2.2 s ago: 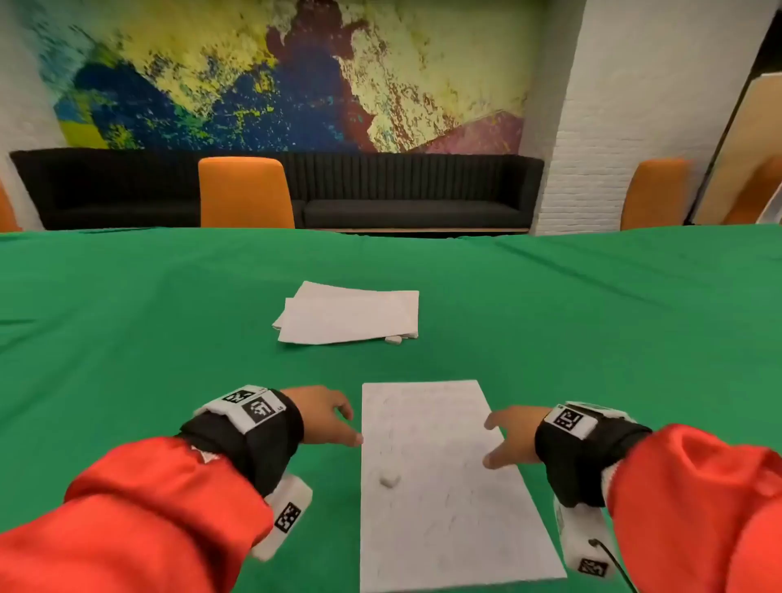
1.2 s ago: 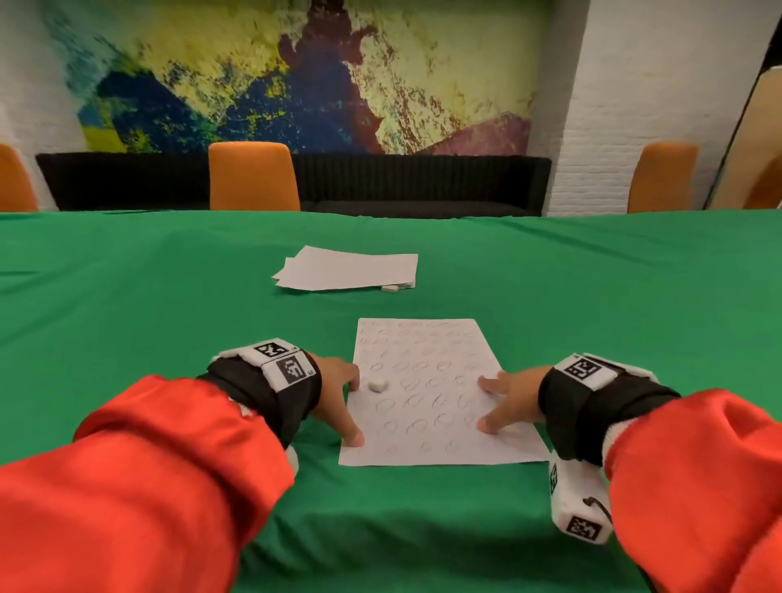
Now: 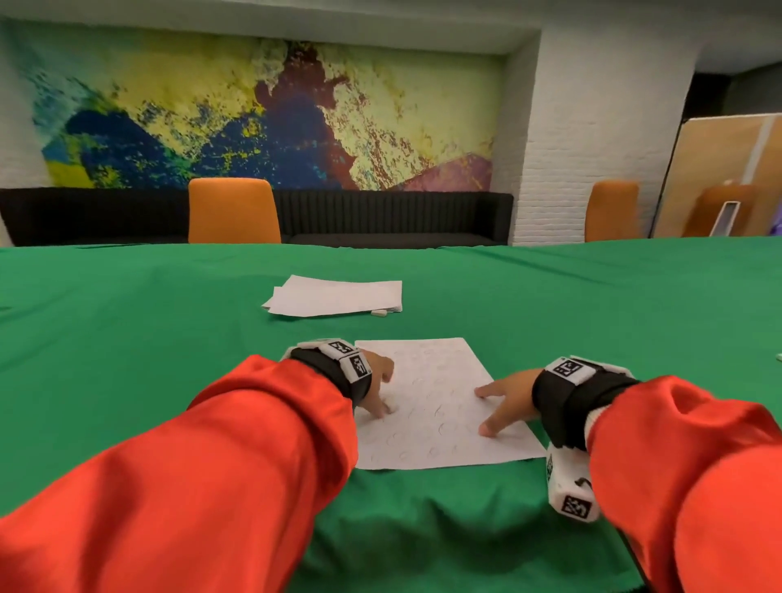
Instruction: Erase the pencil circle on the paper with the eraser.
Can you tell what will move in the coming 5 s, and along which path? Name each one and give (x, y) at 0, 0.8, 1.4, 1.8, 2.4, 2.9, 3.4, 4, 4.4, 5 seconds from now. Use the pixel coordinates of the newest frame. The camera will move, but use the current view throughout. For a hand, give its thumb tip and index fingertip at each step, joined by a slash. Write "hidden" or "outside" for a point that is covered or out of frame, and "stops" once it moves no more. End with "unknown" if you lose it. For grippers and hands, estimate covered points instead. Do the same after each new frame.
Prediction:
white sheet with pencil circles: (428, 397) (428, 397) (428, 397) (425, 396) (424, 393) (356, 389) (342, 418) (287, 457) (286, 471) (281, 475)
small white eraser: hidden hidden (483, 362) (484, 365) (467, 365) (449, 343) (395, 287) (409, 297) (396, 294) (393, 322)
left hand: (386, 411)/(385, 380) (444, 350)/(438, 320) (363, 471)/(393, 433) (365, 467)/(373, 450) (360, 453)/(369, 441) (280, 423)/(286, 425) (390, 377)/(415, 377) (366, 374)/(370, 370) (339, 405)/(339, 382) (334, 389)/(330, 381)
right hand: (478, 431)/(477, 387) (430, 369)/(422, 337) (470, 374)/(476, 365) (470, 374)/(476, 366) (454, 373)/(459, 366) (438, 349)/(444, 346) (386, 287)/(388, 289) (401, 295)/(404, 296) (387, 292)/(389, 295) (383, 319)/(385, 322)

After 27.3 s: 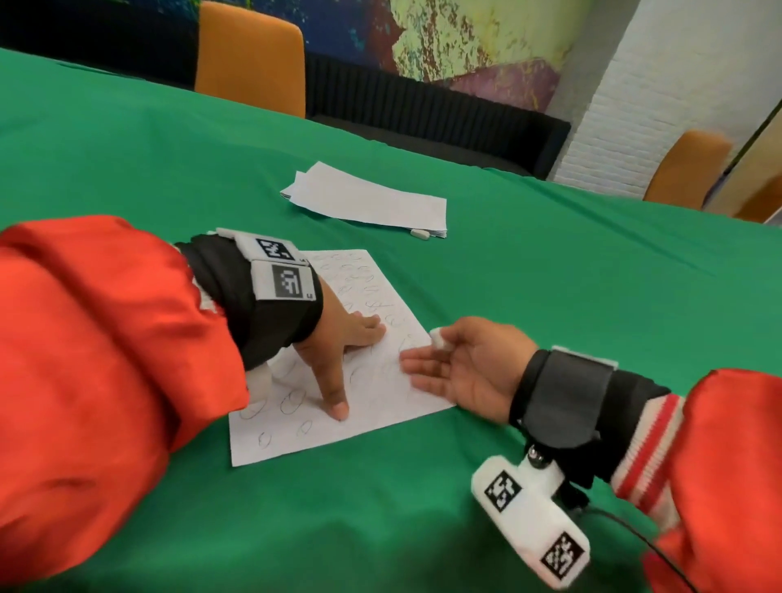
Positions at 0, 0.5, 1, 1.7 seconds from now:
small white eraser: (437, 337) (487, 312) (494, 295) (512, 325)
right hand: (436, 335)/(423, 341) (480, 312)/(474, 313) (488, 298)/(477, 299) (509, 322)/(503, 327)

